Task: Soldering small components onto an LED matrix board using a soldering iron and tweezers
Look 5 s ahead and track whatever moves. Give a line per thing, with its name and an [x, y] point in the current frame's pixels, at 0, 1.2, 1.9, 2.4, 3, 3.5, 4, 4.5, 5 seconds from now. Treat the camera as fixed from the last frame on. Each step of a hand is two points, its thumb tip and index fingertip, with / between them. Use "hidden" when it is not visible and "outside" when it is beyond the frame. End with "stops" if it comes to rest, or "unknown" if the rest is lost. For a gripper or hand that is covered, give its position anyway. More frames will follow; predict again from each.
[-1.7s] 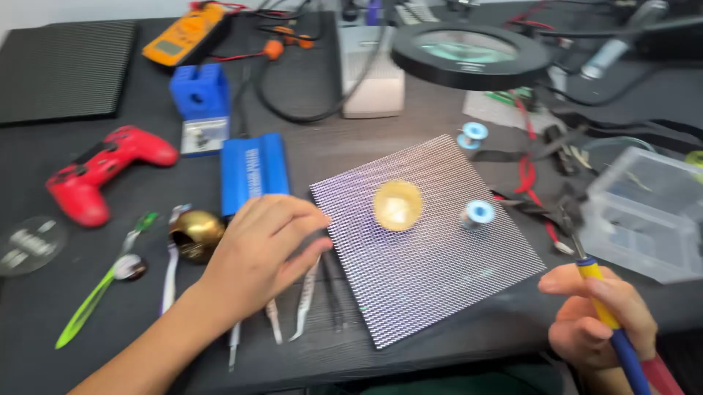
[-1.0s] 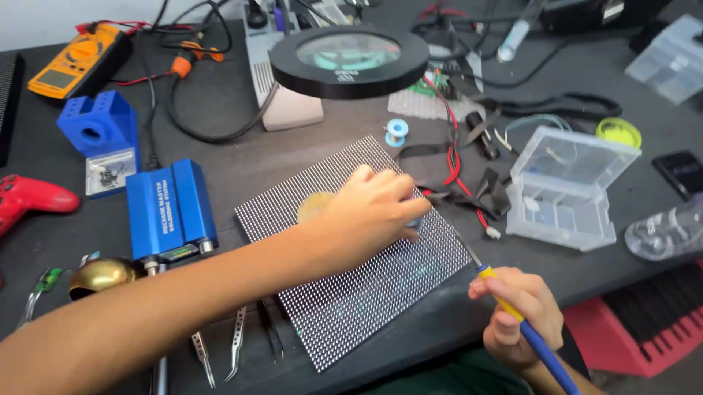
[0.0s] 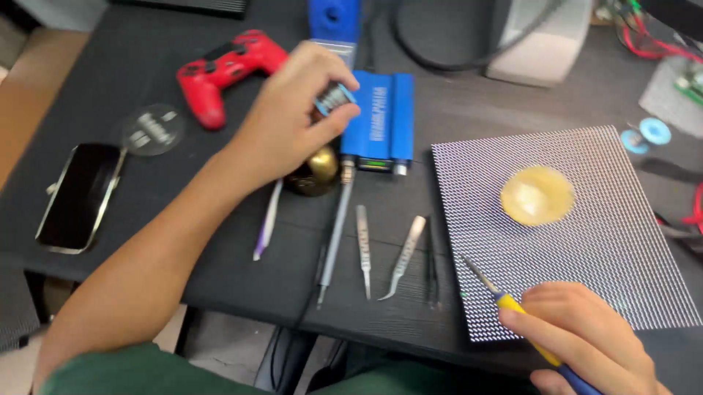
yellow and blue soldering iron: [535, 335] [291, 242] [300, 236] [636, 316] [659, 362] [659, 368] [659, 365] [652, 378] [650, 377]
blue solder wire spool with label: [335, 100] [324, 109] [322, 114] [363, 137] [532, 231] [537, 243] [537, 248] [546, 249] [548, 249]
left hand: [354, 104]/[354, 88] [333, 126]/[322, 105] [329, 129]/[323, 112] [381, 137]/[373, 132] [566, 251]/[551, 238] [580, 266]/[555, 257] [578, 264]/[548, 256] [589, 266]/[555, 262] [592, 267]/[562, 264]
right hand: [545, 378]/[510, 316] [272, 245]/[263, 238] [282, 241]/[270, 229] [660, 345]/[619, 287] outside/[645, 334] outside/[646, 348] outside/[650, 345] outside/[643, 364] outside/[637, 365]

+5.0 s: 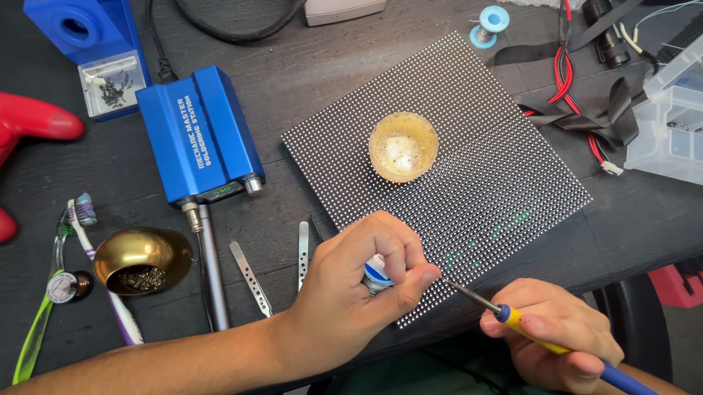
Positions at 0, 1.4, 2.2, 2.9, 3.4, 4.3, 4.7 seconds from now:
yellow and blue soldering iron: [540, 335] [539, 335] [540, 336] [474, 308] outside [373, 377] [573, 290]
blue solder wire spool with label: [377, 274] [380, 272] [379, 275] outside outside outside [303, 295]
left hand: [432, 269]/[397, 286] [435, 271]/[398, 283] [433, 274]/[401, 285] [46, 182]/[20, 191] [62, 219]/[29, 226] outside [359, 297]/[328, 284]
right hand: [592, 364]/[527, 324] [593, 365]/[528, 325] [594, 367]/[526, 326] [484, 330]/[456, 316] outside outside/[349, 371] [596, 317]/[561, 268]

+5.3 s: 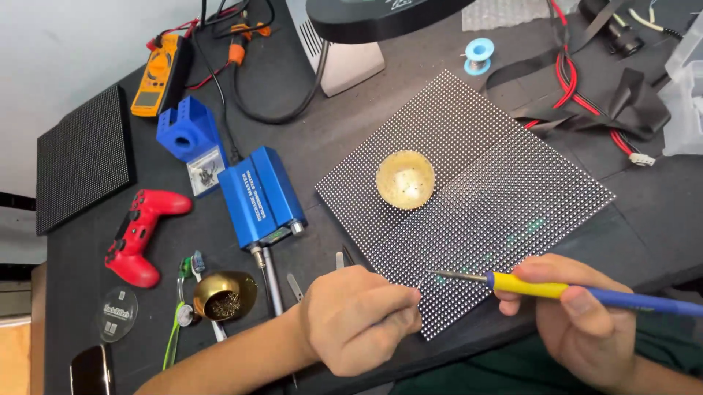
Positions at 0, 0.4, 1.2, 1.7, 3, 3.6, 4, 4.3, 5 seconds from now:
left hand: [406, 312]/[412, 294] [415, 312]/[394, 333] [417, 310]/[397, 331] stops
right hand: [571, 292]/[525, 273] [575, 283]/[530, 276] [570, 296]/[528, 287] stops

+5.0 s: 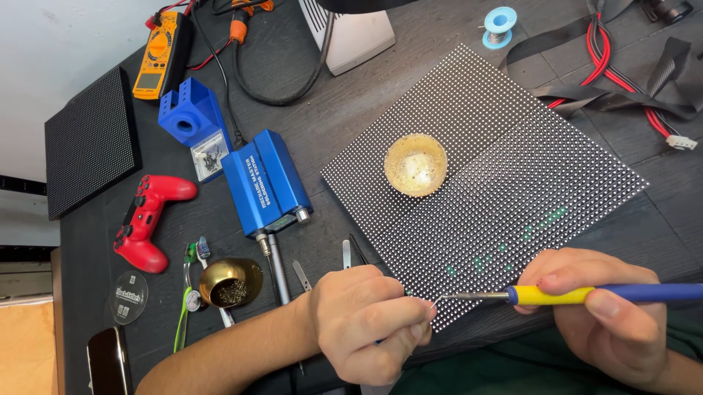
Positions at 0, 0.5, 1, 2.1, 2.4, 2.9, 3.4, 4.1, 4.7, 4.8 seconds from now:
yellow and blue soldering iron: [554, 295] [554, 295] [536, 312] [480, 337] [472, 332] [465, 334] [455, 338] [448, 337] [440, 334] [438, 333]
blue solder wire spool with label: hidden hidden [360, 227] [351, 212] stops
black tweezers: [359, 250] [359, 250] [359, 250] [359, 250] [359, 250] [323, 275] [310, 284] [346, 286] stops
left hand: [417, 317]/[403, 331] [419, 314]/[401, 335] [363, 240]/[376, 221] [337, 276]/[332, 301] [335, 275]/[335, 296] [328, 284]/[344, 259] [340, 301]/[332, 281] [374, 294]/[370, 289] stops
right hand: [592, 297]/[546, 289] [595, 297]/[545, 289] [580, 338]/[540, 310] [507, 389]/[496, 360] [490, 371]/[486, 355] [486, 387]/[472, 355] [473, 384]/[462, 360] [470, 378]/[457, 359] [459, 372]/[445, 358] [457, 371]/[443, 357]

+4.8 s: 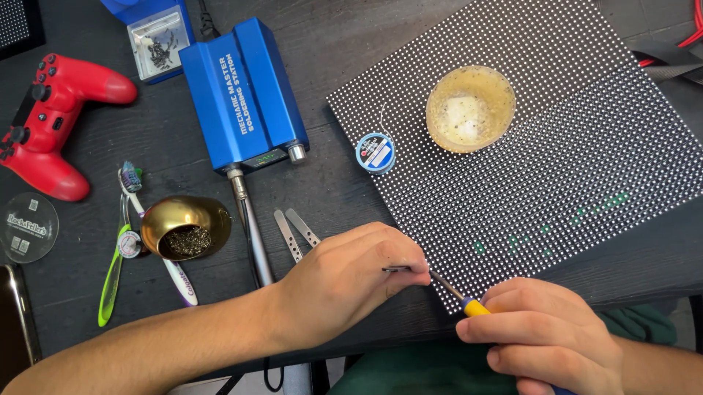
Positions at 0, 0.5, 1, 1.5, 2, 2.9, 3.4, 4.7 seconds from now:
yellow and blue soldering iron: [498, 331] [498, 330] [499, 328] [505, 329] [511, 321] [511, 320] stops
left hand: [422, 279]/[423, 269] [426, 278]/[422, 268] [428, 282]/[424, 268] [431, 282]/[428, 268] stops
right hand: [536, 391]/[496, 359] [532, 387]/[492, 358] [532, 381]/[495, 360] [540, 381]/[498, 362] [549, 366]/[507, 355] [550, 365]/[506, 352] [553, 370]/[507, 356] [554, 360]/[510, 349]

